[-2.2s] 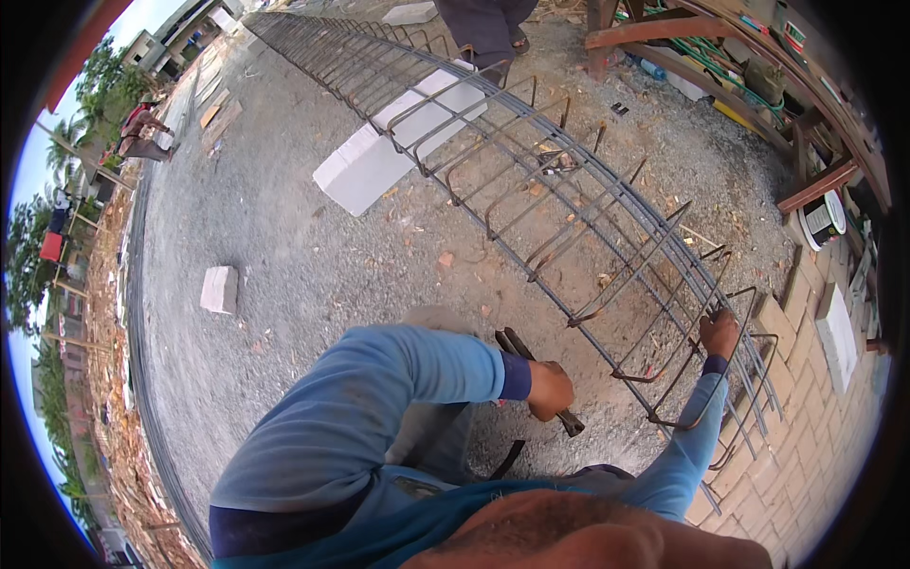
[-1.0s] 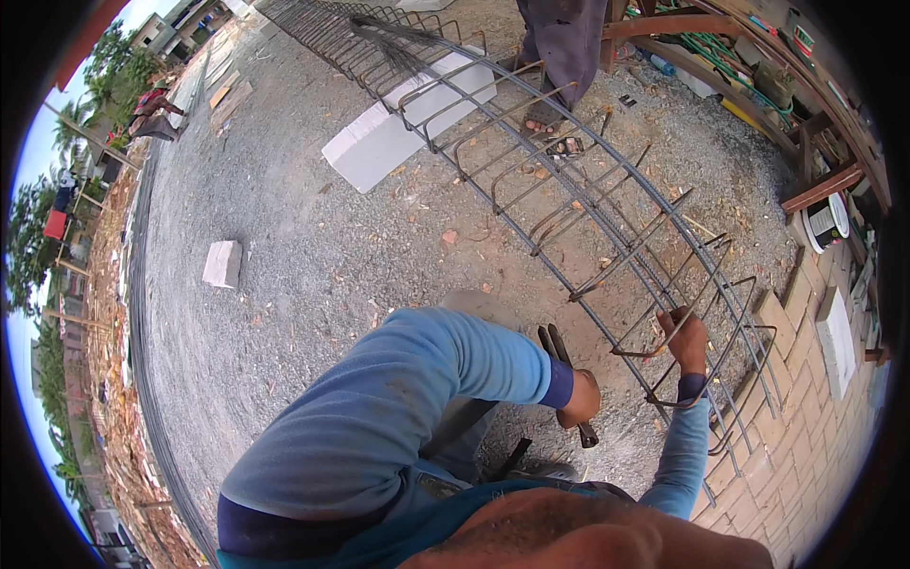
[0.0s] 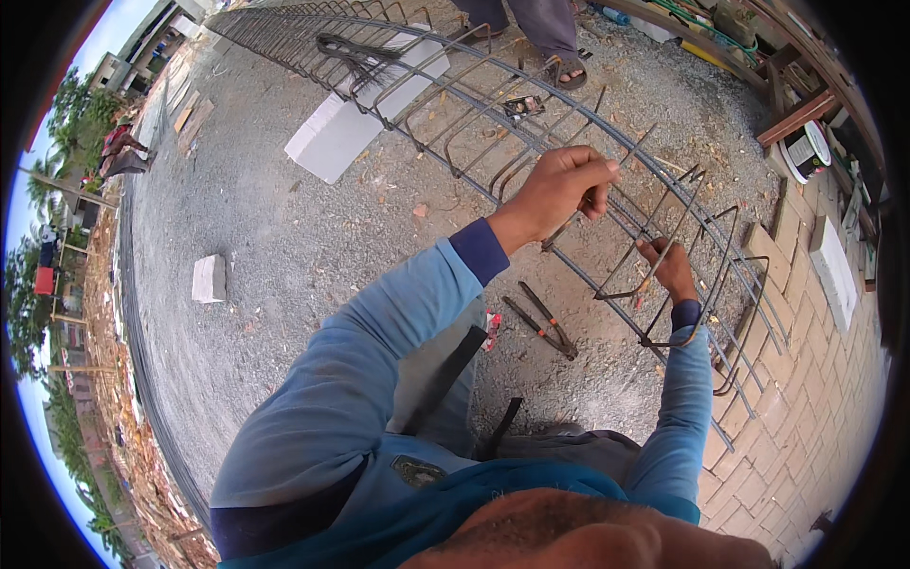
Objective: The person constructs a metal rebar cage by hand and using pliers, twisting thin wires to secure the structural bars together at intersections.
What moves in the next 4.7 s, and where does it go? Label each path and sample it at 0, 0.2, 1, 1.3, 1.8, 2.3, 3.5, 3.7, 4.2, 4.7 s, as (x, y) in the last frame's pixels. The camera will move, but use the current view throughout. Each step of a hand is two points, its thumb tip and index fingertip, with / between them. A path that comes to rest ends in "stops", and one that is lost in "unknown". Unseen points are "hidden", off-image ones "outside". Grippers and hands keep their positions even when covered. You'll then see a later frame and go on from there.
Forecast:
long steel rebar rods: (547, 149) (563, 165) (536, 143) (539, 153) (537, 164) (535, 154) (524, 166) (531, 170) (536, 166) (531, 152)
left hand: (610, 167)/(613, 184) (541, 111)/(545, 125) (509, 113)/(516, 125) (513, 123)/(517, 136) (515, 128)/(517, 136) (511, 128)/(516, 129) (506, 136)/(508, 152) (510, 136)/(512, 151) (510, 137)/(512, 150) (509, 127)/(515, 137)
right hand: (639, 243)/(653, 258) (641, 242)/(656, 260) (642, 247)/(660, 265) (650, 242)/(669, 262) (639, 255)/(658, 272) (657, 235)/(658, 250) (688, 227)/(701, 211) (686, 222)/(696, 203) (676, 216)/(684, 222) (648, 236)/(662, 261)

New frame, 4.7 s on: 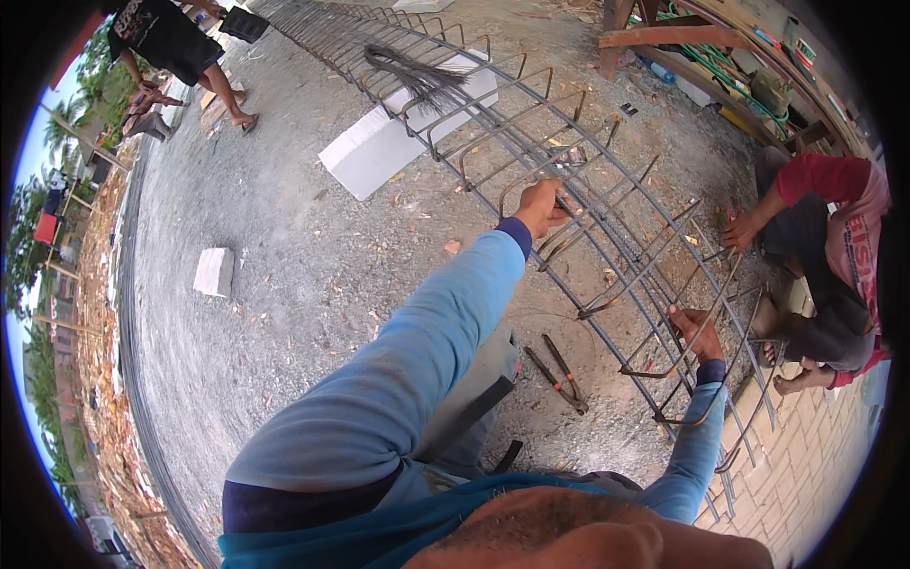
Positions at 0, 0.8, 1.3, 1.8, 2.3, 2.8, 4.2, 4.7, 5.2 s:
long steel rebar rods: (576, 209) (588, 200) (582, 196) (587, 197) (585, 211) (565, 221) (578, 191) (605, 209) (642, 250)
left hand: (558, 181)/(560, 190) (584, 178)/(584, 176) (576, 189)/(574, 195) (563, 218)/(571, 195) (575, 179)/(579, 187) (544, 180)/(549, 190) (561, 177)/(544, 184) (596, 195)/(581, 197) (633, 278)/(644, 240)
right hand: (672, 308)/(680, 331) (689, 300)/(695, 305) (674, 307)/(683, 301) (676, 313)/(680, 309) (654, 317)/(662, 326) (652, 314)/(664, 322) (725, 353)/(707, 352) (749, 353)/(731, 345) (720, 313)/(705, 312)

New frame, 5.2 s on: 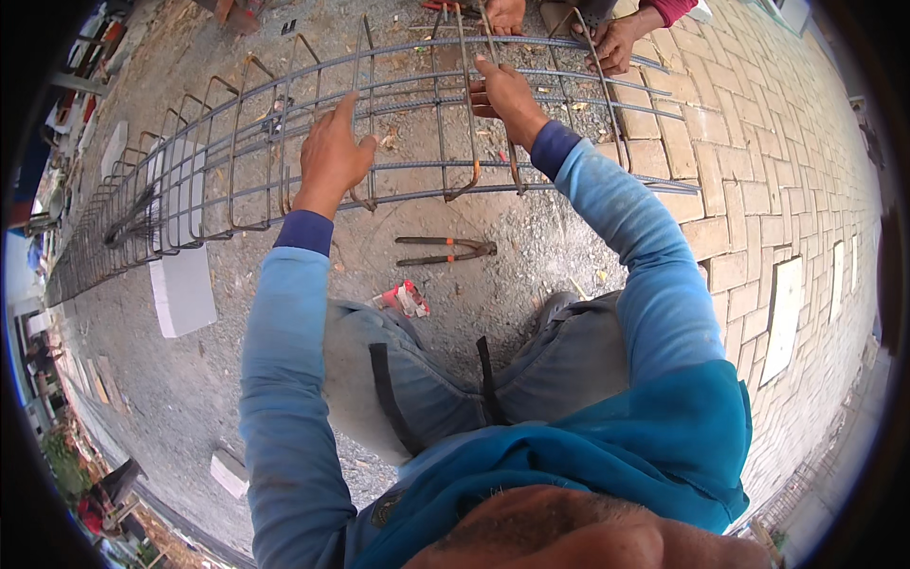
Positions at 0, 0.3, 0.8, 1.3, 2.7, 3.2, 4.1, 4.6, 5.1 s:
long steel rebar rods: (355, 108) (354, 110) (358, 105) (358, 99) (346, 101) (354, 100) (337, 112) (354, 113) (332, 135)
left hand: (373, 133)/(349, 100) (346, 138)/(323, 107) (344, 117)/(335, 123) (355, 88)/(332, 77) (331, 88)/(318, 85) (340, 97)/(329, 89) (331, 96)/(313, 93) (331, 107)/(320, 105) (327, 104)/(312, 101)
right hand: (484, 58)/(480, 72) (489, 61)/(489, 67) (571, 63)/(561, 72) (603, 63)/(605, 65) outside (533, 13)/(525, 15) (530, 48)/(520, 56) (479, 149)/(487, 138) (460, 151)/(476, 147)

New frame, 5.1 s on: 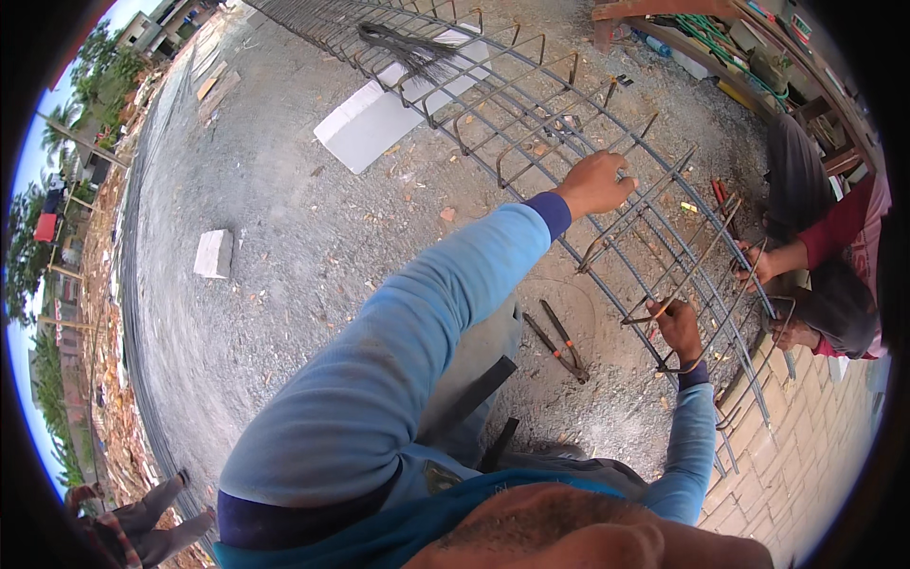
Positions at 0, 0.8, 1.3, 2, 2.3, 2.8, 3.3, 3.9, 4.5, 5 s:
long steel rebar rods: (604, 199) (601, 223) (590, 211) (578, 224) (589, 236) (596, 249) (601, 251) (596, 265) (598, 264) (590, 257)
left hand: (633, 185)/(622, 167) (638, 199)/(623, 210) (615, 218)/(593, 213) (602, 232)/(583, 226) (596, 228)/(573, 218) (596, 224)/(560, 215) (607, 229)/(576, 225) (586, 249)/(580, 241) (585, 248)/(578, 240) (594, 250)/(582, 238)
right hand: (649, 305)/(656, 312) (653, 299)/(659, 311) (661, 295)/(669, 314) (657, 310)/(660, 327) (646, 301)/(649, 318) (642, 311)/(644, 318) (640, 300)/(640, 316) (620, 302)/(627, 308) (623, 313)/(627, 320) (686, 301)/(677, 302)

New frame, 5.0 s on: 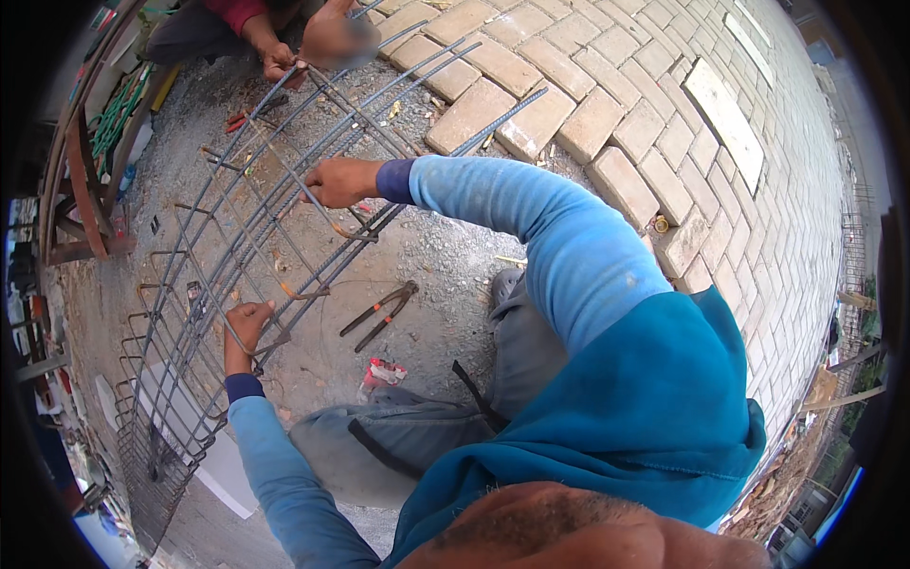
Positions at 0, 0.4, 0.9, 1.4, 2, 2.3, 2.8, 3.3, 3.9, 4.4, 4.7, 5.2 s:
long steel rebar rods: (284, 306) (274, 309) (280, 305) (300, 298) (276, 318) (275, 321) (269, 315) (270, 301) (264, 314) (265, 312) (263, 319) (271, 328)
left hand: (275, 307)/(269, 314) (266, 314)/(265, 320) (271, 317)/(270, 321) (273, 319)/(273, 323) (271, 324)/(272, 321) (265, 330)/(266, 328) (250, 305)/(257, 309) (247, 295)/(257, 296) (253, 307)/(250, 339) (255, 309)/(253, 328) (255, 311)/(250, 338) (258, 309)/(265, 321)
right hand: (303, 205)/(313, 204) (277, 133)/(283, 143) (537, 103)/(522, 107) (522, 99)/(510, 107) (525, 88)/(528, 84) (407, 103)/(408, 96) (162, 234)/(175, 218) (382, 54)/(372, 70) (311, 318)/(321, 300) (417, 272)/(415, 257) (411, 284)/(404, 268) (411, 279)/(409, 267)

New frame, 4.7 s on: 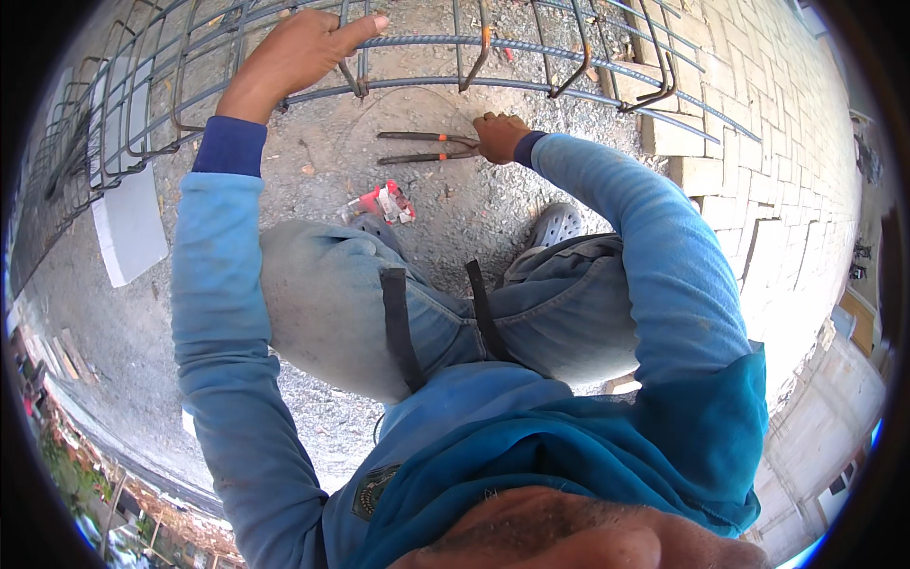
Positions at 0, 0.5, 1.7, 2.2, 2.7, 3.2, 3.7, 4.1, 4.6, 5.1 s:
long steel rebar rods: (384, 41) (380, 58) hidden (373, 61) (371, 61) (373, 69) (376, 66) (221, 106) stops
thin piece of tie wire: (405, 88) (405, 88) (405, 88) (405, 88) (397, 101) (390, 114) (412, 104) (420, 40) outside outside
left hand: (387, 25)/(322, 54) (389, 27)/(351, 54) unknown
right hand: (480, 148)/(482, 130) (481, 144)/(485, 133) (469, 150)/(473, 129) (470, 140)/(469, 133) (456, 144)/(447, 139) (476, 142)/(475, 139) (451, 153)/(452, 148) (432, 73)/(414, 64) outside outside

